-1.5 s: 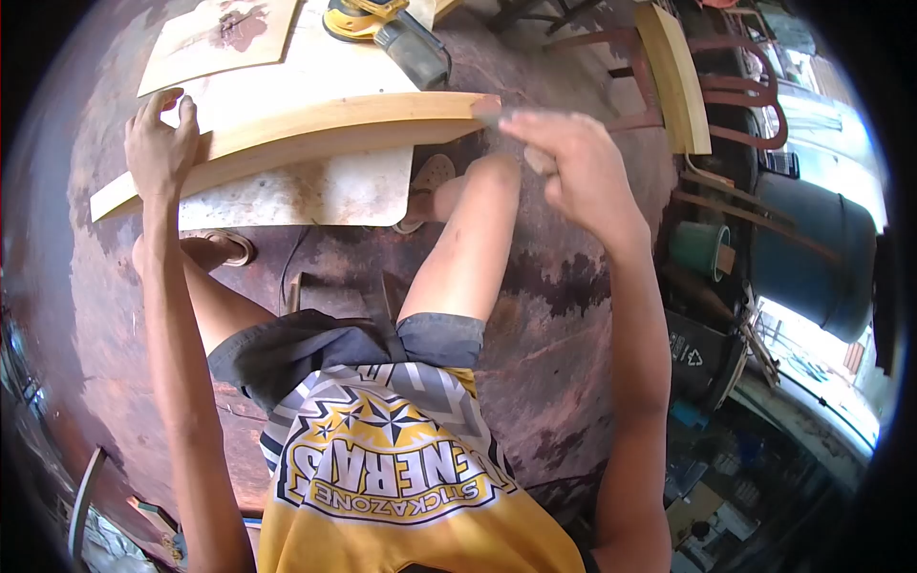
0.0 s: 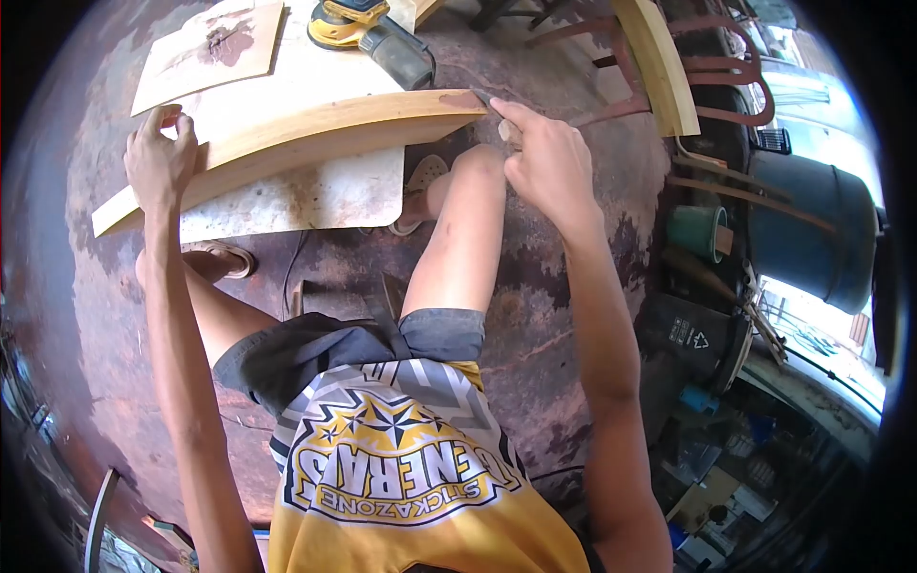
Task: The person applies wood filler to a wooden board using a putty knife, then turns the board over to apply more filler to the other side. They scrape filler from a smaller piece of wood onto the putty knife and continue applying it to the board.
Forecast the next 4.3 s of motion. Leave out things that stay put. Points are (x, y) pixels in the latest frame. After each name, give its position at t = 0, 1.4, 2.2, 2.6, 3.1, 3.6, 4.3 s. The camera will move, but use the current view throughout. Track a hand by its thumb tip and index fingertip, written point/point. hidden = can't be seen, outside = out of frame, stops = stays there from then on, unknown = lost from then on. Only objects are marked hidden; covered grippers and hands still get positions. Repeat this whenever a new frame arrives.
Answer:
curved wooden board: (294, 136) (281, 140) stops
wide metal putty knife: (496, 115) (448, 116) (469, 103) (448, 109) (417, 133) (438, 138) (387, 124)
right hand: (521, 138)/(497, 94) (468, 141)/(455, 115) (483, 132)/(470, 101) (469, 139)/(455, 108) (421, 155)/(412, 104) (410, 155)/(454, 111) (337, 152)/(372, 96)

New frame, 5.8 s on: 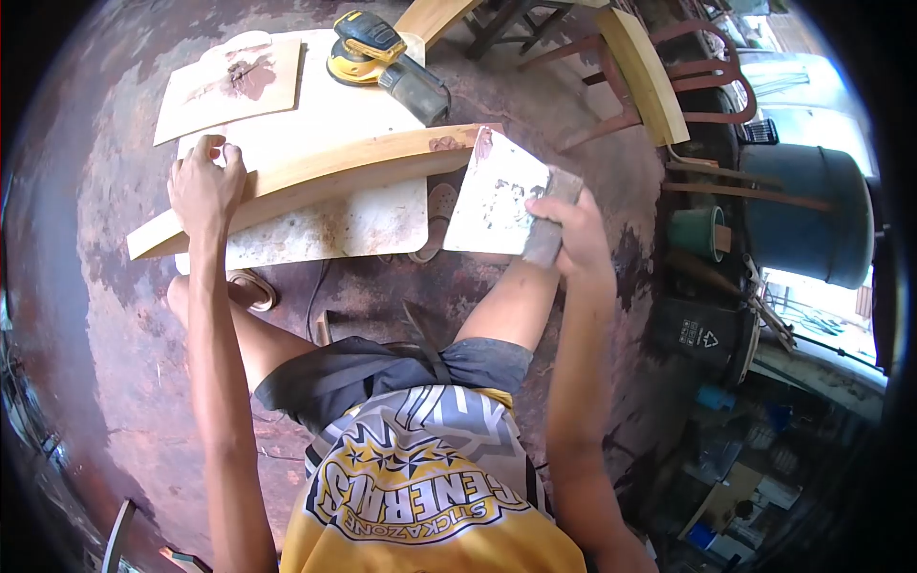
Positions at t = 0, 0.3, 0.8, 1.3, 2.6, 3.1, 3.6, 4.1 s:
curved wooden board: (312, 175) (312, 173) (312, 174) (318, 174) (311, 175) (308, 177) (323, 173) (291, 186)
wide metal putty knife: (509, 201) (516, 187) (485, 178) (492, 193) (470, 140) (427, 151) (507, 143) (357, 167)
left hand: (226, 144)/(217, 138) (225, 145)/(217, 139) (225, 144)/(217, 138) (225, 144)/(218, 139) (224, 142)/(216, 136) (223, 142)/(214, 135) (227, 143)/(218, 136) (175, 230)/(158, 217)
right hand: (530, 198)/(525, 169) (528, 160)/(528, 154) (493, 152)/(489, 145) (493, 214)/(487, 192) (500, 144)/(469, 126) (463, 155)/(425, 142) (540, 157)/(502, 125) (415, 183)/(363, 158)

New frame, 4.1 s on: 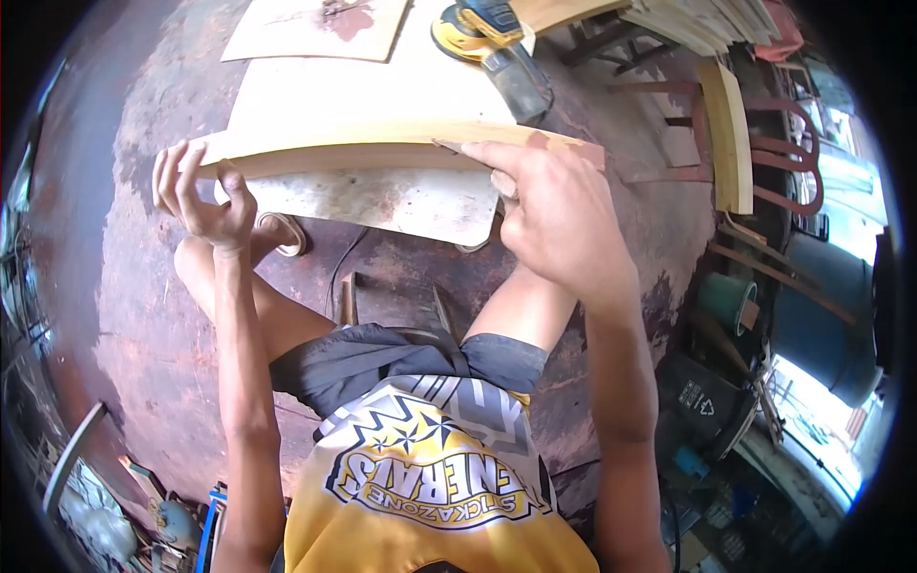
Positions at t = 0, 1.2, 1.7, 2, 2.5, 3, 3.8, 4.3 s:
curved wooden board: (375, 148) (340, 142) (364, 143) (364, 139) (385, 141) (386, 142) (387, 143) (365, 142)
wide metal putty knife: (466, 155) (397, 131) (387, 152) (419, 196) (646, 219) (632, 207) (625, 199) (590, 190)
right hand: (524, 195)/(475, 148) (454, 166)/(409, 122) (431, 211)/(384, 154) (439, 226)/(421, 182) (664, 196)/(658, 169) (641, 182)/(632, 158) (620, 172)/(606, 156) (590, 169)/(577, 142)

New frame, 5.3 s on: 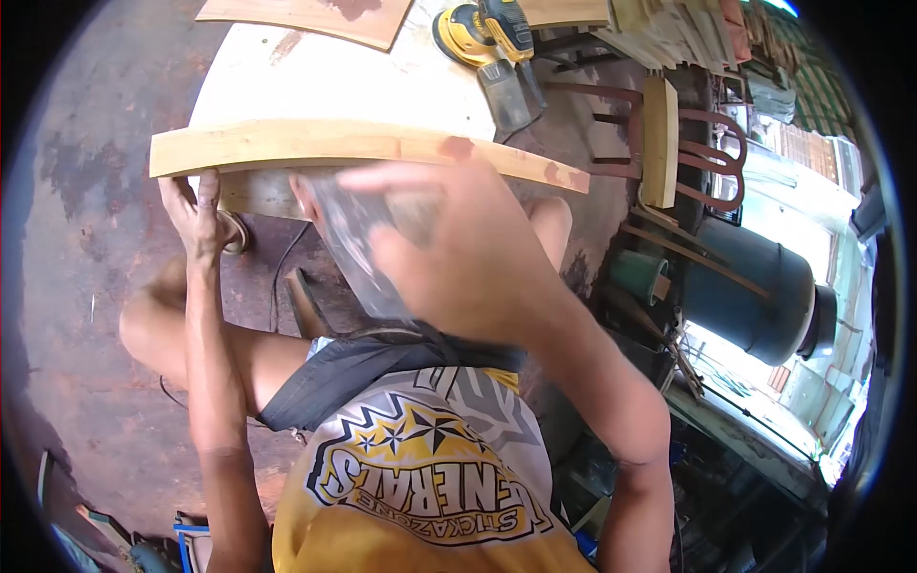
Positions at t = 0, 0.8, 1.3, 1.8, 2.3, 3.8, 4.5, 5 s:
curved wooden board: (375, 145) (391, 142) (387, 148) (383, 149) (393, 153) (390, 197) (387, 199) (596, 157)
wide metal putty knife: (365, 241) (617, 235) (595, 229) (589, 224) (614, 226) (614, 185) (602, 186) (625, 210)
left hand: (210, 163)/(183, 135) (172, 167)/(169, 129) (173, 165)/(174, 128) (177, 163)/(176, 127) (212, 168)/(188, 131) (184, 172)/(177, 130) (204, 175)/(179, 134) (599, 181)/(599, 138)
right hand: (400, 228)/(374, 195) (630, 216)/(624, 195) (602, 201)/(592, 186) (604, 199)/(592, 181) (623, 204)/(612, 187) (606, 155)/(591, 157) (584, 166)/(566, 170) (635, 188)/(618, 166)

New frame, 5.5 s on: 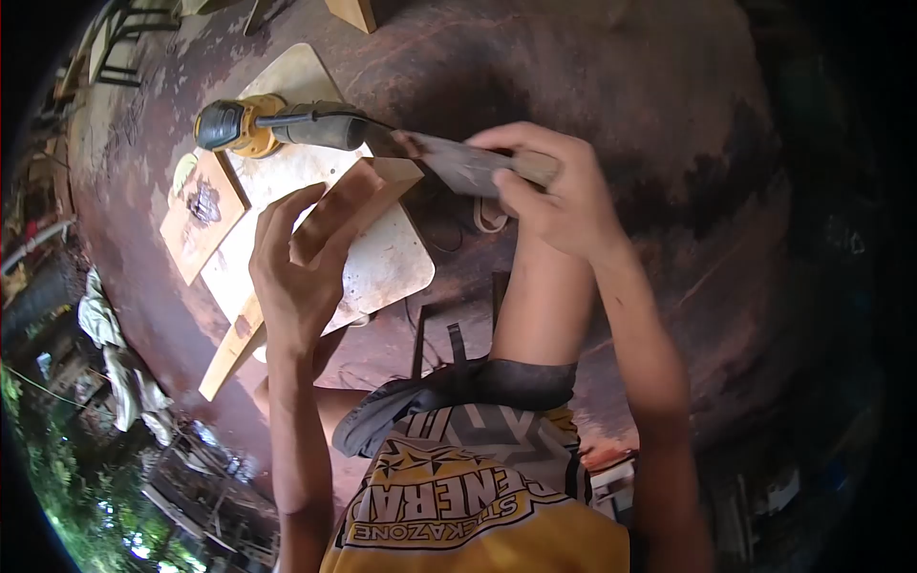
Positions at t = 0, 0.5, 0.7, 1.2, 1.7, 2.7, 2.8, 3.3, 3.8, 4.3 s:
curved wooden board: (327, 229) (325, 225) (324, 231) (269, 302) (258, 329) (280, 287) (286, 282) (329, 319) (308, 300) (245, 387)
wide metal putty knife: (470, 166) (428, 156) (447, 177) (477, 256) (485, 329) (491, 274) (503, 264) (620, 234) (594, 242) (581, 209)
left hand: (345, 222)/(319, 180) (335, 238)/(294, 191) (334, 236)/(291, 190) (298, 361)/(303, 374) (316, 232)/(283, 196) (202, 394)/(195, 373) (198, 392)/(204, 372) (248, 427)/(245, 408) (217, 427)/(221, 411) (113, 467)/(143, 463)
right hand: (506, 169)/(482, 138) (470, 151)/(421, 137) (489, 181)/(445, 167) (532, 230)/(493, 184) (536, 336)/(514, 262) (525, 263)/(484, 222) (538, 257)/(503, 214) (659, 239)/(627, 199) (634, 243)/(608, 206) (623, 205)/(594, 170)

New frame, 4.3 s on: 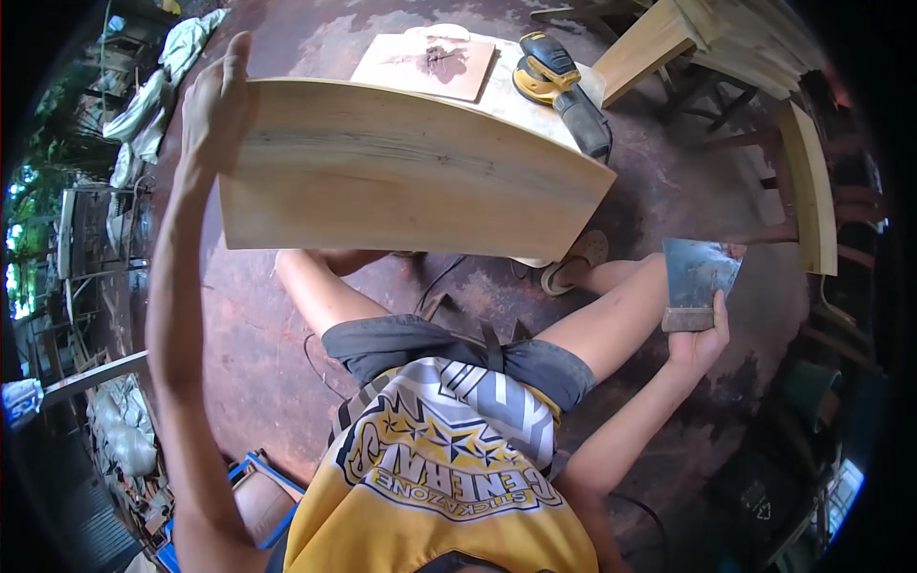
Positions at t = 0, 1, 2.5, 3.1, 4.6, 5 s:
curved wooden board: (408, 172) (364, 203) (407, 201) (399, 205) (388, 184) (392, 186)
wide metal putty knife: (698, 282) (663, 278) (372, 207) (361, 190) (316, 194) (307, 210)
left hand: (242, 36)/(235, 90) (234, 225)/(243, 220) (303, 234)/(302, 232) (305, 227)/(306, 225) (301, 239)/(304, 237) (313, 224)/(316, 222)
right hand: (720, 290)/(713, 272) (696, 285)/(687, 271) (348, 242)/(345, 216) (351, 222)/(344, 199) (305, 224)/(302, 206) (298, 244)/(291, 226)

